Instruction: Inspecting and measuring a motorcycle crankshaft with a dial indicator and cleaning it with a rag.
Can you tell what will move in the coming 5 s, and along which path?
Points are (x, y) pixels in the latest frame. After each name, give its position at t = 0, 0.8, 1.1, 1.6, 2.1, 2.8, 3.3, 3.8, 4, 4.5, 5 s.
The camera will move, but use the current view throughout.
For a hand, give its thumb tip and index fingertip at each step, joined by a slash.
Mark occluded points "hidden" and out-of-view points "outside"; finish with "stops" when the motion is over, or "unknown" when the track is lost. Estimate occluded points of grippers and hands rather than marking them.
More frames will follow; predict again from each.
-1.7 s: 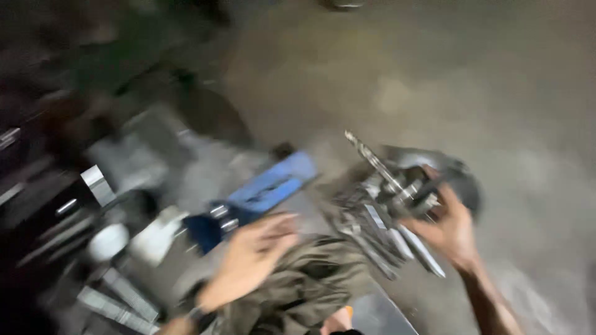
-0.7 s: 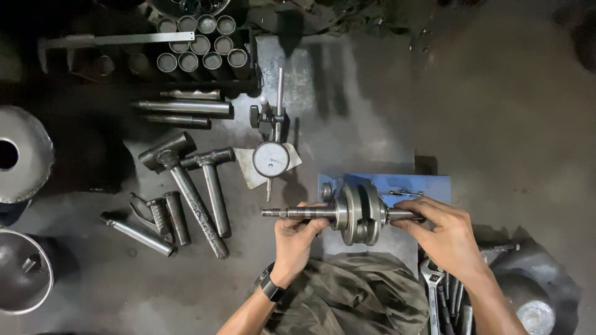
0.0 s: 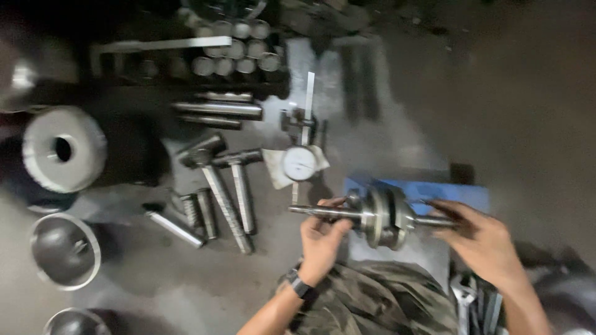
left hand: (350, 224)/(342, 201) (363, 236)/(341, 189) stops
right hand: (433, 236)/(437, 208) (439, 225)/(434, 218) (440, 229)/(438, 217) (436, 235)/(438, 211) (445, 223)/(442, 230) (450, 216)/(437, 208) (453, 215)/(438, 210) (444, 224)/(440, 224) (444, 226)/(438, 217) (442, 229)/(438, 220) (449, 221)/(447, 219)

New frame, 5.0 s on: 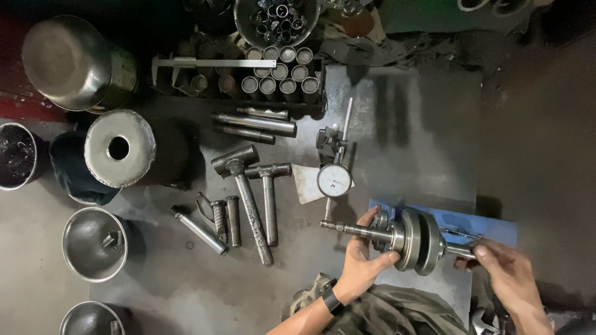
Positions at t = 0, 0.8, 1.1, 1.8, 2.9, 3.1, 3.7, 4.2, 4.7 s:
motorcycle crankshaft with connecting rod: (416, 242) (419, 245) (416, 238) (209, 291) (202, 270) stops
short threaded steel punch: (219, 217) (219, 217) (219, 217) (219, 217) (219, 217) (207, 231) (171, 278) (199, 263) (208, 265)
dark steel striking rod: (233, 221) (233, 221) (233, 221) (233, 221) (233, 221) (233, 221) (220, 200) (202, 247) outside
left hand: (397, 257)/(377, 208) (398, 262)/(374, 211) (371, 234)/(375, 223) (187, 314)/(185, 301) (211, 225)/(206, 222) (225, 194)/(224, 192) (173, 288)/(169, 275) (192, 277)/(182, 268) (191, 284)/(180, 269)
right hand: (478, 250)/(475, 248) (487, 252)/(471, 246) (462, 254)/(462, 242) (239, 279)/(235, 271) (256, 214)/(259, 207) (241, 209)/(246, 207) (222, 205)/(227, 209) (211, 253)/(222, 263) outside

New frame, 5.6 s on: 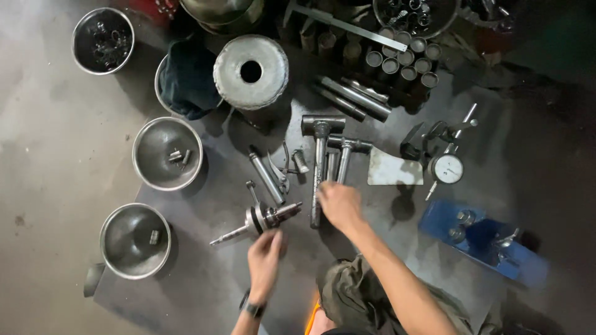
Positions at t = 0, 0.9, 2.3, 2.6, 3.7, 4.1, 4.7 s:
motorcycle crankshaft with connecting rod: (258, 221) (404, 284) (516, 271) (515, 270) (498, 267) stops
left hand: (279, 237)/(283, 236) (360, 324)/(359, 300) (463, 258)/(466, 248) (460, 256)/(465, 247) (492, 271)/(469, 225) stops
right hand: (319, 191)/(330, 192) outside/(500, 332) (551, 301)/(558, 288) (550, 302)/(556, 286) (536, 304)/(529, 290) (528, 303)/(527, 293) (533, 298)/(522, 299)

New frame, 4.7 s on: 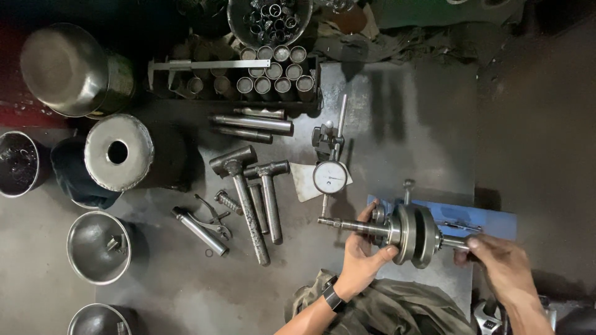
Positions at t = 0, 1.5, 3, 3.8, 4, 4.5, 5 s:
motorcycle crankshaft with connecting rod: (413, 235) (413, 236) (412, 236) (420, 233) (427, 236) (417, 234) (455, 301)
left hand: (396, 249)/(375, 203) (395, 251)/(375, 204) (395, 252)/(375, 207) (389, 249)/(369, 210) (385, 250)/(364, 210) (350, 262)/(340, 231) (298, 219)/(311, 203)
right hand: (471, 244)/(464, 247) (477, 242)/(468, 245) (468, 252)/(466, 238) (522, 230)/(503, 216) (576, 233)/(550, 226) (417, 234)/(452, 183) (469, 273)/(462, 265)

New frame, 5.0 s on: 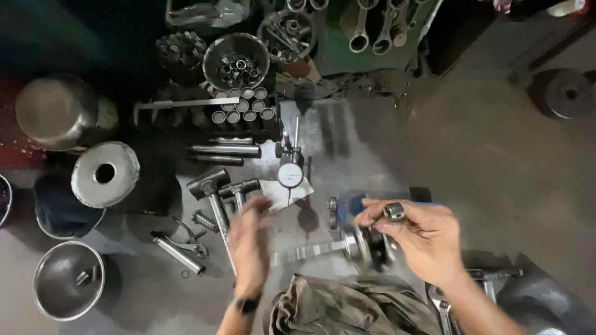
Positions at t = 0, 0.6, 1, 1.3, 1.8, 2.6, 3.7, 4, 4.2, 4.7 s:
motorcycle crankshaft with connecting rod: (374, 244) (361, 225) (360, 227) (359, 225) (357, 226) (355, 225) (358, 213) stops
small steel piston pin: (94, 273) (94, 273) (94, 273) (94, 273) (94, 273) (94, 273) (94, 273) (94, 273) (48, 278) (342, 277)
left hand: (260, 216)/(271, 206) (321, 221)/(322, 206) (329, 233)/(330, 225) (329, 231)/(330, 227) (328, 229)/(323, 215) (341, 234)/(325, 207) (85, 263)/(83, 272) (80, 280)/(76, 280) (64, 284)/(55, 289) (330, 291)/(326, 274)
right hand: (380, 221)/(375, 217) (395, 250)/(391, 224) (393, 233)/(389, 219) (389, 230)/(385, 217) (421, 225)/(417, 217) (416, 237)/(414, 225) unknown

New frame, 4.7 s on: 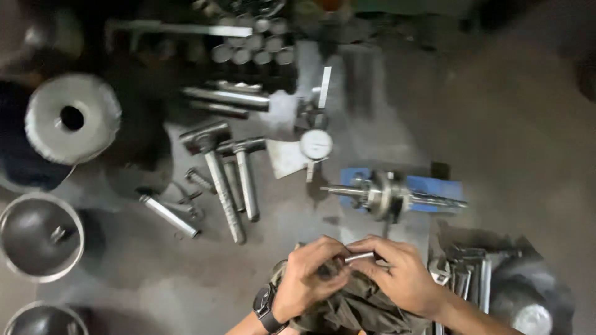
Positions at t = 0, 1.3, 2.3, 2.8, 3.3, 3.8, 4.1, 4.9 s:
small steel piston pin: (359, 257) (449, 187) (419, 192) (417, 183) (412, 187) (411, 179) (427, 199) (395, 163)
left hand: (347, 272)/(345, 254) (397, 202)/(385, 162) (405, 197)/(412, 180) (397, 190)/(400, 175) (395, 193)/(402, 176) (403, 193)/(408, 177) (401, 202)/(410, 189) (398, 188)/(389, 152)
right hand: (354, 265)/(350, 248) (462, 193)/(451, 184) (430, 201)/(431, 187) (431, 190)/(429, 178) (421, 193)/(419, 181) (420, 186)/(416, 174) (446, 204)/(410, 165) (408, 186)/(420, 163)

